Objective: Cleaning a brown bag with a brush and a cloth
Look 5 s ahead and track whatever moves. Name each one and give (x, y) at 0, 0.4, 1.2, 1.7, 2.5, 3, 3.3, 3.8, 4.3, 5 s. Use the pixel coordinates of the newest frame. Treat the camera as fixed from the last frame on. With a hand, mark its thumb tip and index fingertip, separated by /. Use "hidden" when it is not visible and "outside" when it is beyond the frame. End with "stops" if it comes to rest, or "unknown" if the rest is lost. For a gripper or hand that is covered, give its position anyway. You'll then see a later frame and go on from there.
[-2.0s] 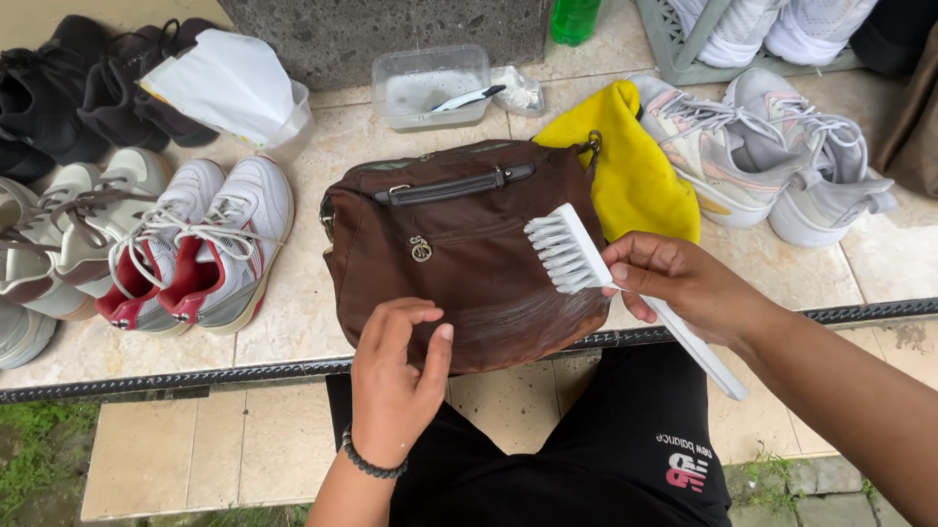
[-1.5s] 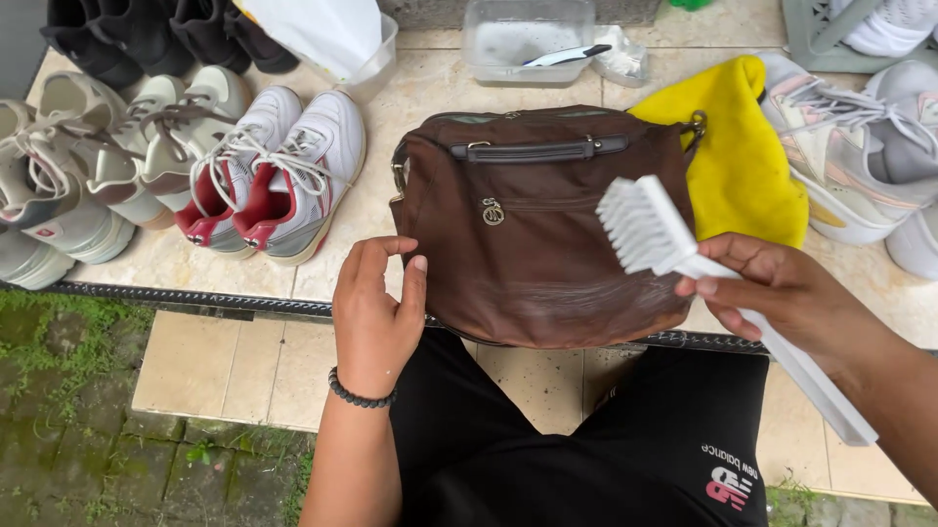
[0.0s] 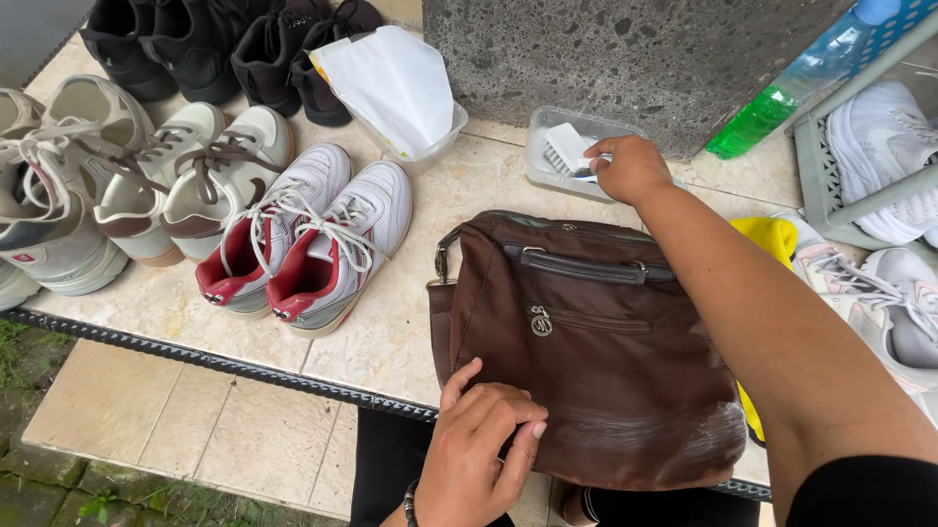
white scrub brush: (577, 154) (574, 156) (601, 106) (624, 86) (577, 330) (669, 441) (545, 426) (576, 454) (594, 467) (540, 457)
left hand: (537, 419)/(541, 423) (535, 417)/(539, 421) (536, 418)/(541, 419) (542, 416)/(546, 418) (442, 395)/(432, 372) (459, 398)/(441, 368) (448, 392)/(441, 364) (454, 395)/(448, 370) (453, 397)/(445, 373) (445, 394)/(433, 371)
right hand: (596, 162)/(586, 159) (595, 166)/(583, 163) (623, 128)/(613, 110) (634, 123)/(631, 97) (624, 347)/(603, 323) (708, 447)/(686, 432) (571, 441)/(558, 427) (601, 465)/(592, 459) (622, 482)/(608, 465) (563, 467)/(551, 452)

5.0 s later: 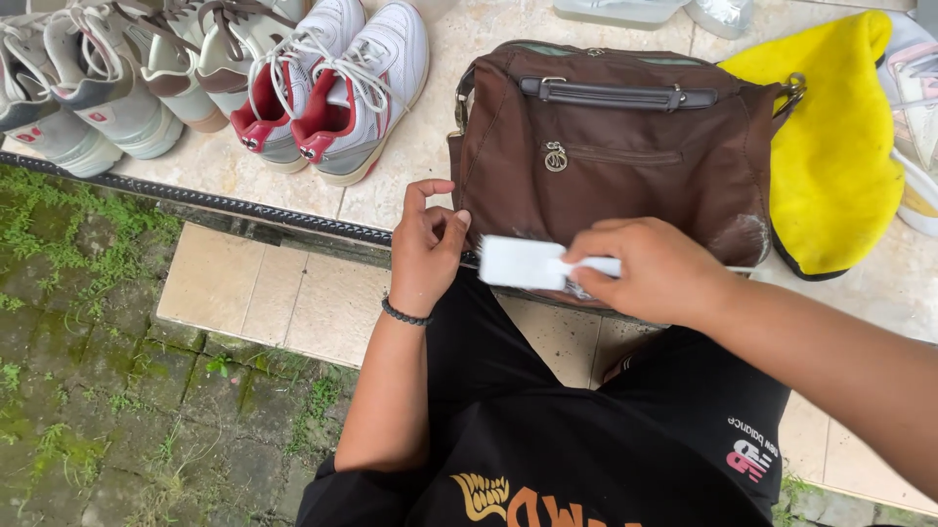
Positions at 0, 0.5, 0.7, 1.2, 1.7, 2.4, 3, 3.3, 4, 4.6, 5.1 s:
white scrub brush: (554, 266) (566, 242) (649, 276) (645, 271) (564, 246) (567, 248) (640, 262) (579, 265) (579, 250) (558, 225) (797, 239)
right hand: (576, 273)/(566, 263) (590, 250)/(580, 239) (673, 283)/(663, 279) (666, 275)/(662, 272) (584, 257)/(579, 246) (589, 256)/(584, 245) (661, 271)/(653, 257) (596, 275)/(587, 265) (601, 263)/(596, 246) (577, 235)/(572, 223) (822, 237)/(807, 233)

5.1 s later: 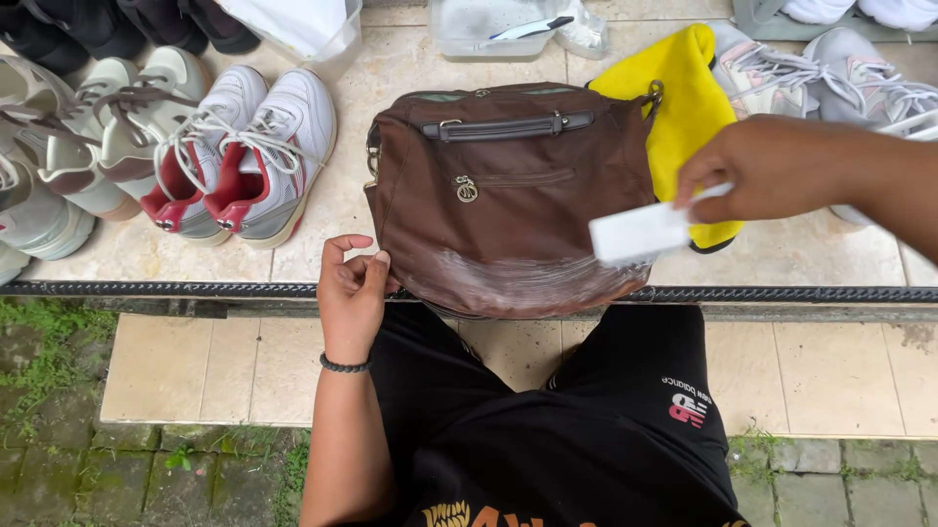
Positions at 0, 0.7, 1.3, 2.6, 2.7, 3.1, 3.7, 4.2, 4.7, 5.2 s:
white scrub brush: (674, 221) (667, 227) (642, 256) (519, 220) (544, 232) (561, 266) (586, 249) (579, 242) (555, 249) (430, 283)
left hand: (379, 254)/(368, 244) (377, 256)/(367, 250) (377, 257)/(363, 251) (490, 256)/(485, 226) (511, 262)/(514, 234) (536, 279)/(540, 267) (554, 269)/(564, 248) (547, 259)/(557, 234) (528, 270)/(540, 246) (388, 310)/(412, 278)
right hand: (691, 215)/(682, 214) (686, 226)/(672, 223) (680, 255)/(646, 246) (672, 193)/(672, 181) (667, 193)/(672, 175) (647, 210)/(646, 198) (664, 227)/(646, 239) (641, 233)/(649, 234) (650, 219)/(656, 218) (657, 213)/(664, 209)

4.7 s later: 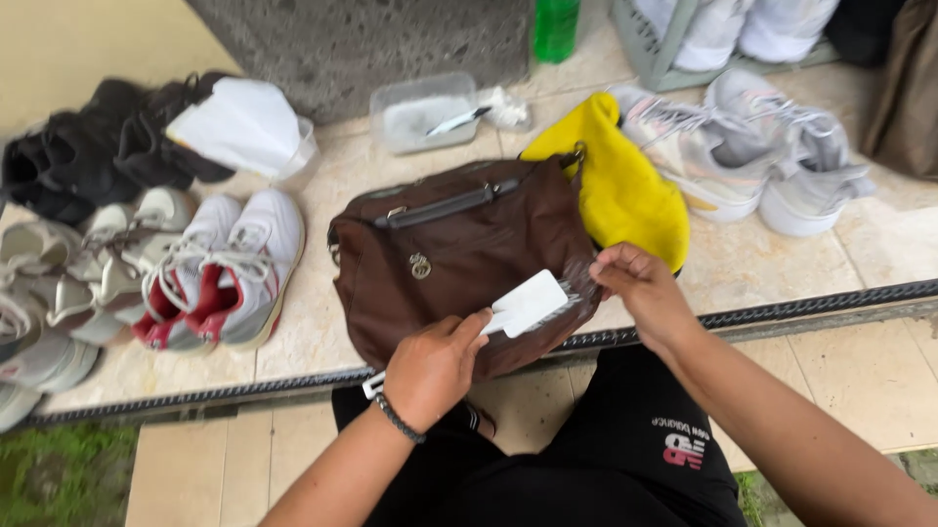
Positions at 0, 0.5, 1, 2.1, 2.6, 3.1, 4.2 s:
white scrub brush: (503, 315) (391, 366) (427, 303) (433, 325) (448, 320) (501, 300) (569, 262)
left hand: (480, 338)/(488, 314) (354, 398)/(374, 363) (458, 331)/(437, 306) (359, 304)/(344, 312) (359, 304)/(345, 312) (356, 309)/(344, 314) (352, 311)/(346, 316)
right hand: (593, 269)/(598, 267) (599, 262)/(604, 258) (492, 398)/(487, 322) (488, 307)/(459, 296) (507, 300)/(476, 296) (554, 276)/(529, 280) (624, 231)/(606, 238)

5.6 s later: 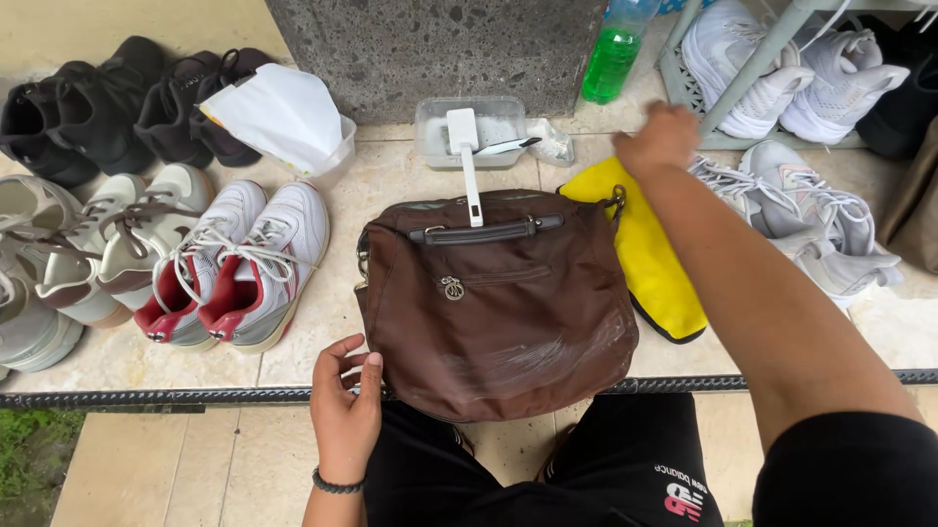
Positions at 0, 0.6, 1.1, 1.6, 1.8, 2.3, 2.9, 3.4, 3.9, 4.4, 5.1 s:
yellow microfiber cloth: (648, 252) (718, 132) (554, 275) (588, 338) (565, 339) (529, 330) (528, 327) (509, 337) (506, 333) (515, 335) (506, 335)
left hand: (372, 357)/(360, 343) (449, 329)/(445, 310) (454, 225)/(443, 200) (350, 366)/(267, 366) (427, 294)/(378, 267) (635, 396)/(624, 314) (624, 359)/(629, 312) (626, 347)/(607, 320) (600, 335)/(597, 318) (603, 354)/(609, 322) (597, 342)/(604, 321)
right hand: (614, 136)/(647, 111) (780, 105)/(817, 45) (656, 277)/(637, 198) unknown

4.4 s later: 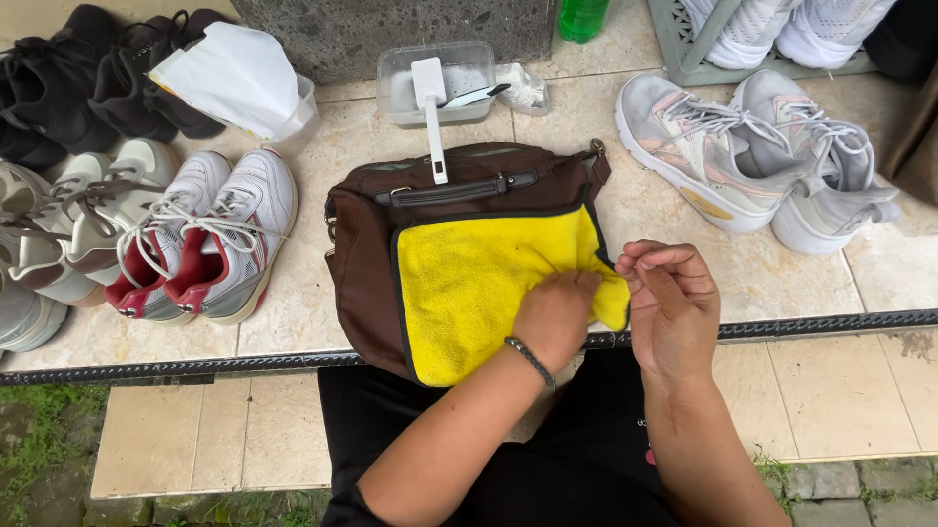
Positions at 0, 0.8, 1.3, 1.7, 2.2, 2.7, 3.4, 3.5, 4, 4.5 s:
left hand: (584, 305)/(590, 272) (576, 293)/(584, 271) (597, 320)/(603, 259) (599, 308)/(578, 272) (573, 303)/(574, 291) (537, 346)/(532, 316) (495, 341)/(496, 334) (495, 343)/(494, 334) (486, 350)/(489, 334) (484, 346)/(487, 322)
right hand: (644, 259)/(649, 262) (658, 266)/(662, 271) (656, 264)/(660, 270) (652, 265)/(655, 270) (649, 266)/(652, 272) (557, 343)/(539, 301) (535, 353)/(512, 323) (528, 349)/(522, 327) (548, 336)/(529, 320) (529, 348)/(507, 333)

